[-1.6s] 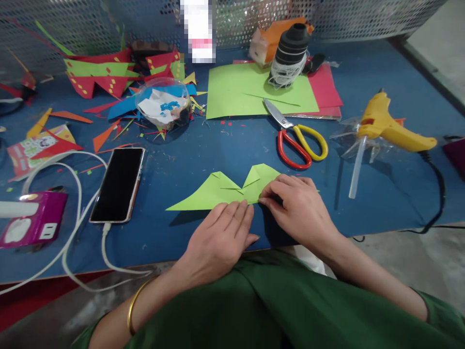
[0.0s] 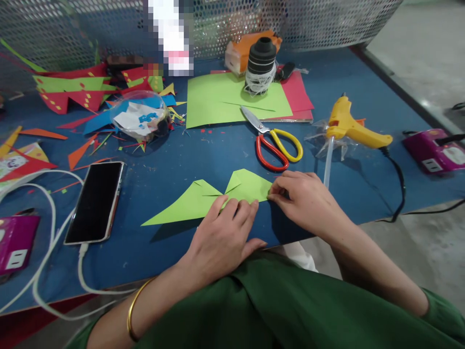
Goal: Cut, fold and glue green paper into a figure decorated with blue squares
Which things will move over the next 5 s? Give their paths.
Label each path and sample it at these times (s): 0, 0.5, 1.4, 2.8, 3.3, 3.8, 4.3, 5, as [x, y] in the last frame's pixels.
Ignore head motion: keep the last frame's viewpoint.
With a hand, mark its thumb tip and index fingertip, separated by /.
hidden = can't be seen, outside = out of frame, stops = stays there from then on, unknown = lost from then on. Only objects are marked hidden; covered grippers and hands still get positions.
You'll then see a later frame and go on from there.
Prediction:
left hand: [263, 238]/[258, 202] [267, 237]/[261, 199] [266, 234]/[261, 199] [278, 240]/[269, 196] [279, 238]/[274, 196] [279, 237]/[274, 196] [280, 235]/[275, 196] [276, 237]/[262, 199]
right hand: [276, 192]/[275, 198] [288, 188]/[285, 196] [284, 190]/[281, 195] [283, 186]/[282, 193] [284, 185]/[285, 192] [288, 185]/[287, 193] [301, 183]/[296, 191] [270, 228]/[273, 194]

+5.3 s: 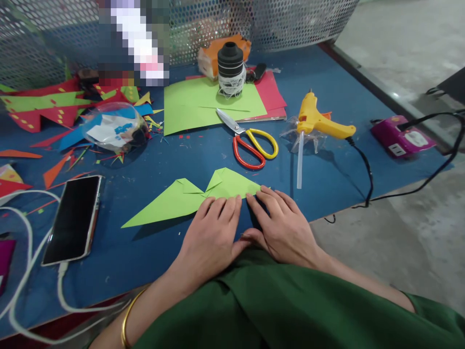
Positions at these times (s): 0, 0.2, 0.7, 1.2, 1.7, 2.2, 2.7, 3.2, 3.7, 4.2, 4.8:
folded green paper figure: [206, 195] [206, 195] [206, 195] [206, 196] [205, 202] [205, 204] [206, 204] [206, 204] [204, 206] stops
left hand: [252, 234]/[241, 199] [251, 234]/[241, 199] [251, 232]/[241, 199] [221, 219]/[217, 202] [200, 212]/[200, 217] [190, 219]/[190, 226] [184, 220]/[185, 228] [181, 221]/[181, 230] [181, 221]/[179, 231] [164, 230]/[165, 237] [161, 232]/[161, 240]
right hand: [243, 229]/[248, 196] [246, 224]/[259, 193] [253, 225]/[261, 192] [232, 245]/[239, 198] [229, 245]/[236, 199] [204, 265]/[207, 216] [202, 264]/[203, 219] [197, 265]/[198, 220] [180, 283]/[188, 226] [182, 279]/[187, 224] [173, 285]/[181, 228]

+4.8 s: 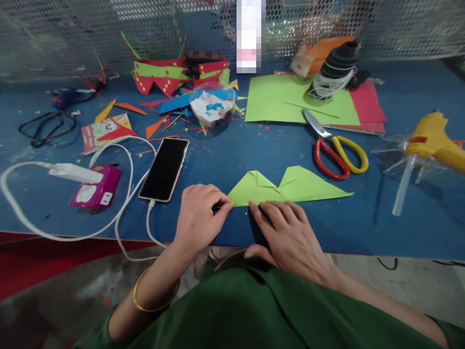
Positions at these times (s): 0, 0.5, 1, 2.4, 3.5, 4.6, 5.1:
left hand: [230, 201]/[229, 208] [225, 203]/[225, 209] [223, 202]/[222, 208] [241, 233]/[235, 207] [254, 227]/[251, 203] [242, 215]/[241, 216] [246, 190]/[244, 195]
right hand: [242, 251]/[250, 204] [231, 254]/[239, 204] [229, 259]/[234, 204] [237, 253]/[245, 205] [295, 240]/[309, 196] [320, 226]/[331, 195] [322, 226]/[329, 195]

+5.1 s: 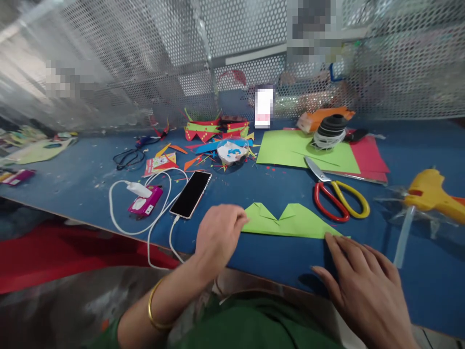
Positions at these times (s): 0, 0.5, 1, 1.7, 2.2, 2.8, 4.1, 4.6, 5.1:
folded green paper figure: [278, 225] [278, 223] [279, 222] [281, 219] [282, 219] [280, 221] [278, 224] [275, 218] [269, 214]
left hand: [246, 214]/[246, 219] [248, 145]/[251, 146] [276, 183]/[264, 189] [302, 281]/[295, 237] [301, 275]/[294, 237] [300, 277]/[294, 237] [238, 244]/[239, 228] [254, 225]/[257, 224] [269, 226]/[270, 225]
right hand: [316, 262]/[326, 234] [314, 260]/[325, 233] [316, 258]/[327, 233] [315, 256]/[327, 231] [302, 263]/[316, 230] [317, 254]/[350, 229] [272, 267]/[280, 231] [315, 233]/[303, 225] [312, 235]/[298, 227]

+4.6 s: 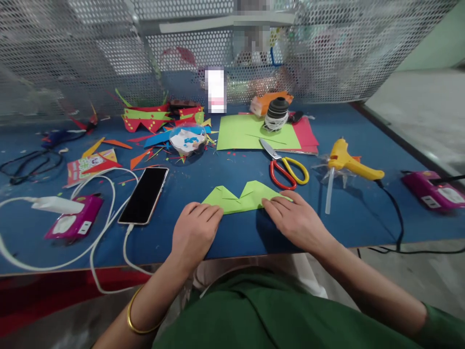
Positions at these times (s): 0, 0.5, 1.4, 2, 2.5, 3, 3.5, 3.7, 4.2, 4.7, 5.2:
left hand: [221, 214]/[224, 212] [234, 211]/[236, 210] [233, 211]/[235, 215] [233, 208]/[231, 214] [231, 207]/[229, 214] [240, 221]/[240, 212] [243, 231]/[241, 213] [248, 233]/[243, 211] [261, 242]/[246, 209] [269, 247]/[256, 208] [266, 243]/[257, 209]
right hand: [273, 207]/[264, 202] [271, 209]/[260, 206] [245, 211]/[245, 216] [246, 207]/[246, 214] [247, 207]/[249, 212] [246, 207]/[249, 211] [262, 205]/[261, 210] [265, 204]/[263, 210] [274, 204]/[276, 208] [277, 203]/[276, 207] [297, 201]/[291, 206]

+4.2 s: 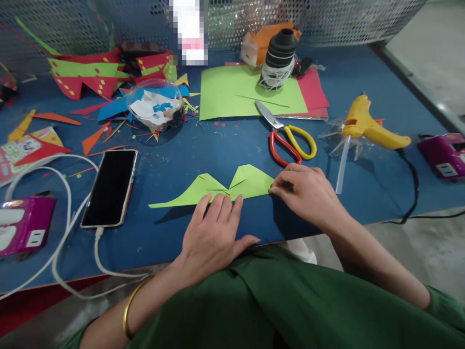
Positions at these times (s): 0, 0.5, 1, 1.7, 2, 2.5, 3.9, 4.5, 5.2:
left hand: [260, 235]/[242, 197] [270, 239]/[253, 194] [267, 234]/[254, 195] [261, 237]/[241, 201] [258, 234]/[241, 200] [260, 234]/[243, 200] [208, 199]/[207, 206] [199, 201]/[198, 210] [199, 202]/[198, 209]
right hand: [273, 187]/[275, 191] [277, 186]/[276, 190] [300, 181]/[293, 188] [243, 240]/[242, 200] [246, 242]/[249, 197] [278, 227]/[293, 185] [224, 241]/[225, 203] [221, 240]/[221, 203] [206, 246]/[209, 206]

